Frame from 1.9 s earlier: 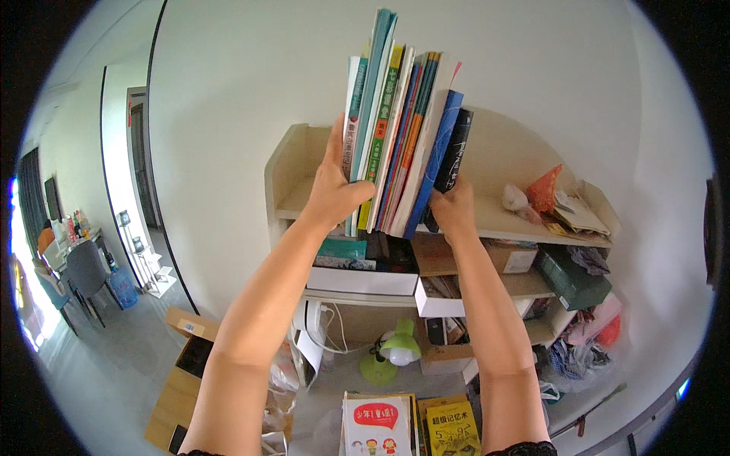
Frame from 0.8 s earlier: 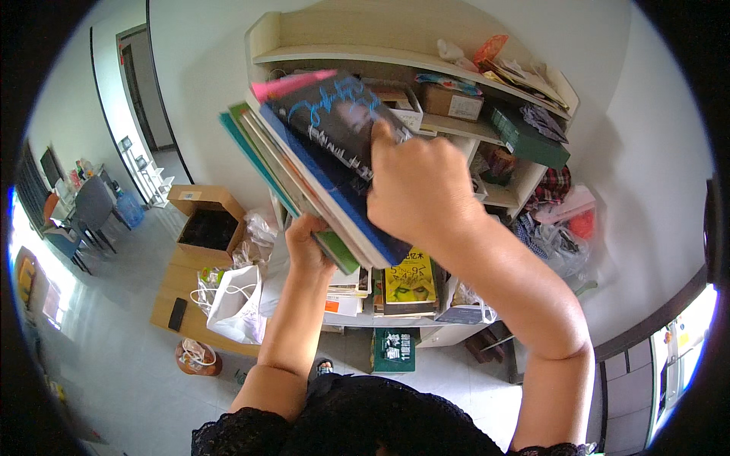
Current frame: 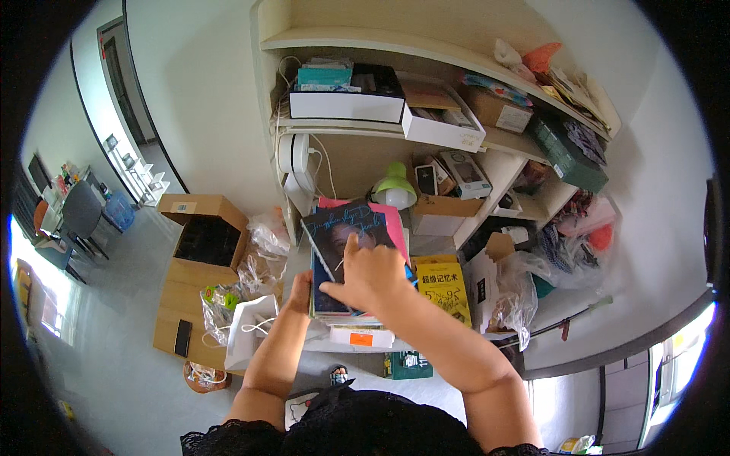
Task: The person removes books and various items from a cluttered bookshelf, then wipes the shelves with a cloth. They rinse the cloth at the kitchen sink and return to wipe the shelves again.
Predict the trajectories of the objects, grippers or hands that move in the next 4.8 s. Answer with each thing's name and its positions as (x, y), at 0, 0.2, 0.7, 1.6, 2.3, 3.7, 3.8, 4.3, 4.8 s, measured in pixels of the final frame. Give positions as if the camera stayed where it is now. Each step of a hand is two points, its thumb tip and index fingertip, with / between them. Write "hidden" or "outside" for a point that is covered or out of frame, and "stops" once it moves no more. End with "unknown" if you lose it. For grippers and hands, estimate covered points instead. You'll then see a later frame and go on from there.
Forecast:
stack of assorted books: (342, 285) (345, 282) (359, 291) (353, 294) (364, 286) (380, 287) (382, 288) (380, 291) (353, 285)
black book with portrait cover: (354, 249) (358, 248) (380, 262) (376, 299) (388, 290) (437, 297) (438, 297) (425, 296) (404, 290)
blue book with white title: (324, 279) (319, 287) (331, 308) (324, 312) (320, 287) (336, 295) (338, 295) (338, 289) (356, 281)
pink and white textbook: (386, 234) (387, 235) (391, 241) (382, 245) (390, 264) (412, 256) (414, 257) (416, 260) (368, 226)
left hand: (316, 275)/(339, 268) (317, 268)/(333, 269) (322, 284)/(329, 285) (326, 276)/(304, 254) (303, 259)/(339, 253) (340, 261)/(348, 261) (344, 259)/(351, 260) (333, 253)/(343, 255) (306, 279)/(311, 270)
right hand: (331, 291)/(357, 238) (323, 296)/(357, 253) (337, 309)/(373, 269) (375, 289)/(396, 259) (414, 275)/(389, 278) (413, 282)/(407, 266) (415, 281)/(410, 266) (417, 278)/(405, 270) (433, 276)/(414, 276)

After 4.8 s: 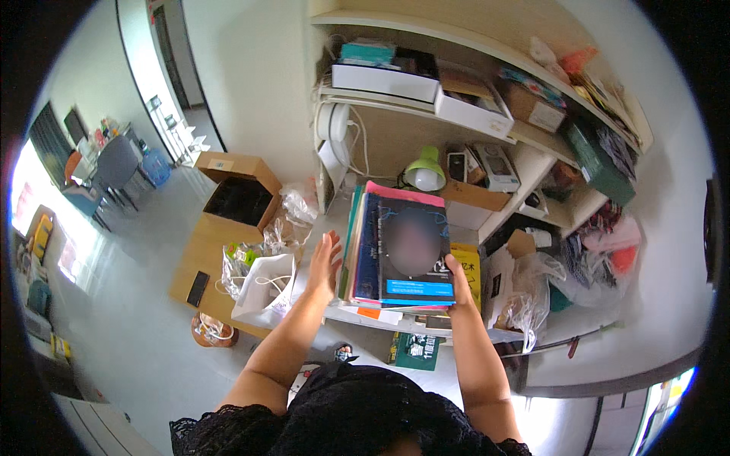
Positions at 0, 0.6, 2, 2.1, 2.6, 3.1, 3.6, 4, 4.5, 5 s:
stack of assorted books: (371, 251) (343, 216) (437, 250) stops
black book with portrait cover: (415, 252) (407, 246) (481, 269) (500, 271) (500, 271) (500, 271) hidden hidden hidden hidden
blue book with white title: (374, 249) (375, 251) (392, 252) (395, 250) (401, 255) (446, 280) (465, 279) (475, 281) stops
pink and white textbook: (394, 196) (386, 186) (413, 244) (413, 244) (413, 244) (413, 244) (413, 244) (413, 244) (414, 249) (407, 249)
left hand: (327, 237)/(334, 232) (368, 266)/(358, 230) (370, 258)/(350, 233) (368, 258)/(350, 232) (375, 259)/(367, 236) (418, 296)/(407, 264) (414, 298)/(401, 259) (393, 276)/(374, 238) (371, 266)/(360, 234) (363, 263)/(351, 236)
right hand: (450, 256)/(432, 255) (453, 268)/(466, 249) (451, 266)/(470, 246) (419, 272)/(444, 246) (428, 279)/(440, 266) (473, 301)/(482, 282) (483, 290)/(490, 277) (442, 259)/(456, 235) (400, 270)/(413, 244) (429, 264)/(440, 246)

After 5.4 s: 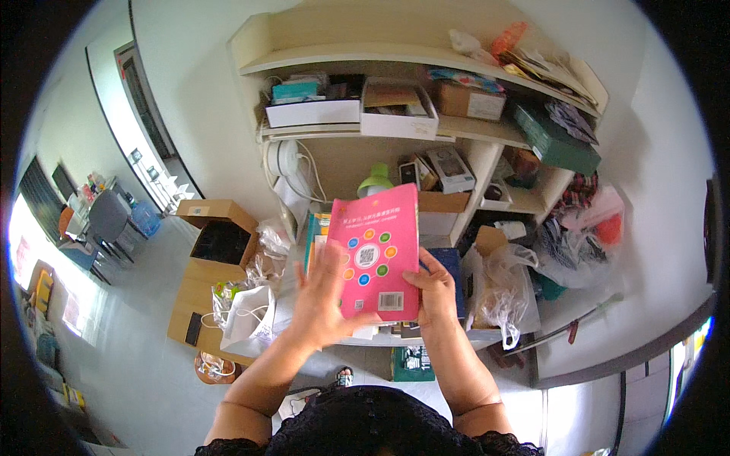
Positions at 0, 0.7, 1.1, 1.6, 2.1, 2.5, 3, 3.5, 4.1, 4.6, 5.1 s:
pink and white textbook: (372, 255) (540, 365) (510, 387) (482, 406) (503, 399) (481, 389) (470, 395) (478, 389) (458, 372) (474, 367) (410, 321)
left hand: (365, 304)/(340, 250) (496, 367)/(513, 361) (474, 391)/(489, 387) (431, 393)/(441, 385) (407, 373)/(439, 374) (425, 400)/(429, 385) (417, 401)/(423, 388) (416, 401)/(423, 384) (410, 387)/(410, 374) (412, 384)/(411, 367) (359, 314)/(360, 295)
right hand: (406, 273)/(415, 248) (532, 380)/(549, 350) (515, 396)/(523, 371) (527, 405)/(506, 397) (525, 403)/(528, 390) (442, 386)/(472, 358) (480, 370)/(518, 350) (525, 378)/(532, 356) (439, 406)/(467, 371) (481, 377)/(473, 369) (460, 316)/(451, 300)

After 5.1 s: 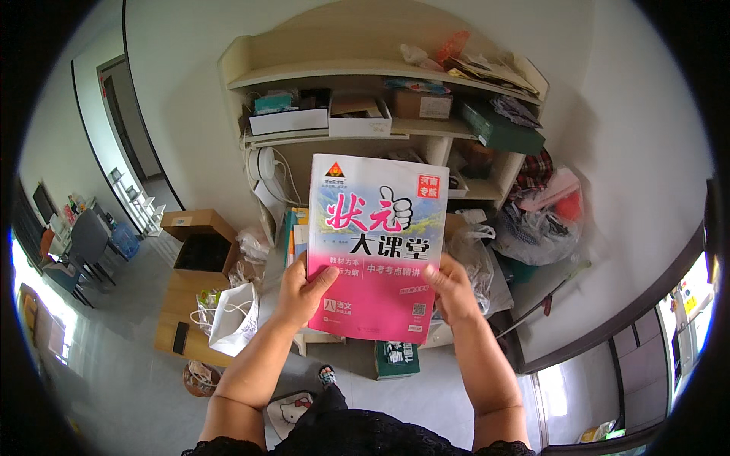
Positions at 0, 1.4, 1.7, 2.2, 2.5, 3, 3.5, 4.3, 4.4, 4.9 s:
pink and white textbook: (375, 247) (249, 26) (244, 29) (238, 49) (298, 113) (333, 239) stops
brownish-pink cloth: hidden hidden hidden hidden hidden hidden hidden (478, 277) (476, 279) (524, 247)
left hand: (337, 268)/(337, 257) (241, 44)/(233, 44) (244, 64)/(235, 54) (241, 85)/(231, 73) (262, 162)/(263, 144) (302, 263)/(301, 257) (327, 274)/(320, 237) (499, 319)/(507, 294) (494, 318)/(498, 296) (505, 270)/(498, 243)
right hand: (422, 264)/(414, 256) (248, 64)/(256, 50) (252, 80)/(251, 52) (275, 74)/(299, 45) (387, 131)/(337, 139) (365, 243)/(362, 240) (341, 239)/(351, 212) (490, 283)/(493, 272) (471, 295)/(471, 281) (530, 253)/(528, 239)

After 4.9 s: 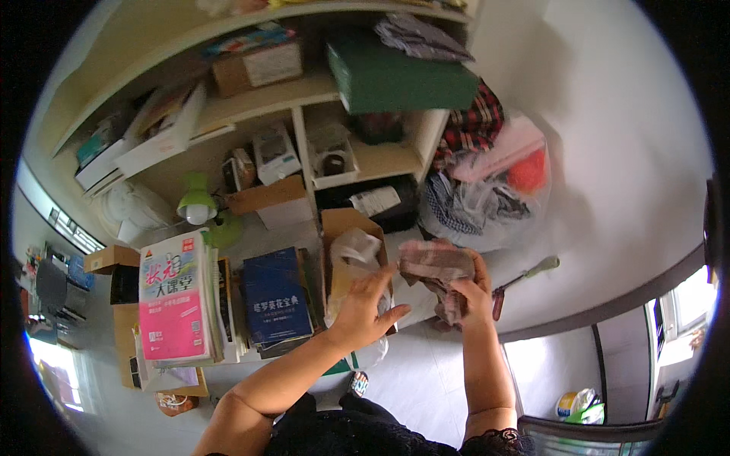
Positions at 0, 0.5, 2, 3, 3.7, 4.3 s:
brownish-pink cloth: (438, 277) (163, 234) (178, 22) (73, 120) (146, 33) (112, 29)
left hand: (404, 315)/(394, 268) (151, 204)/(161, 191) (77, 152)/(66, 130) (79, 163)/(65, 136) (80, 145)/(67, 129) (81, 145)/(69, 130)
right hand: (453, 280)/(452, 251) (177, 219)/(183, 204) (177, 10)/outside (86, 110)/(73, 124) (148, 22)/(153, 4) (107, 30)/(108, 24)

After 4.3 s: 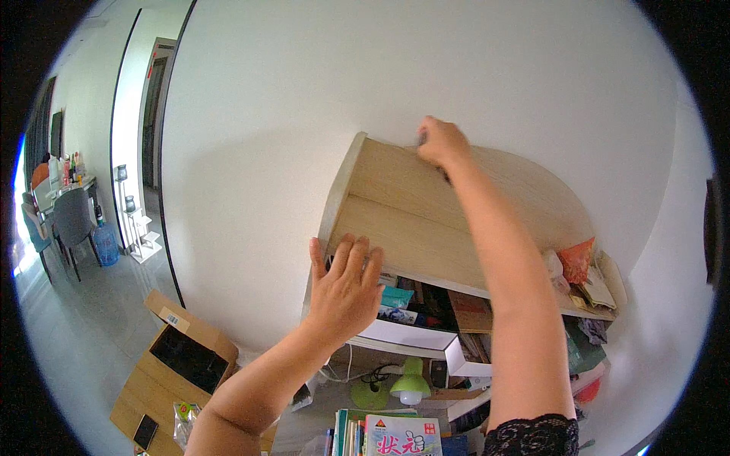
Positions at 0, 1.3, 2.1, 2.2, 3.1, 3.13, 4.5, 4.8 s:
brownish-pink cloth: (431, 152) (471, 166) (598, 227) (587, 207) (404, 213) (399, 210) (449, 254) (528, 289)
left hand: (380, 287)/(380, 254) (369, 291)/(374, 252) (364, 292)/(366, 251) (365, 291)/(367, 251) (420, 280)/(411, 264) (420, 280)/(412, 264) (414, 278)/(411, 260) (411, 277)/(408, 260)
right hand: (428, 146)/(427, 135) (487, 158)/(478, 142) (593, 214)/(599, 214) (589, 199)/(595, 195) (393, 200)/(400, 185) (387, 201)/(394, 184) (472, 271)/(445, 252) (544, 300)/(534, 282)

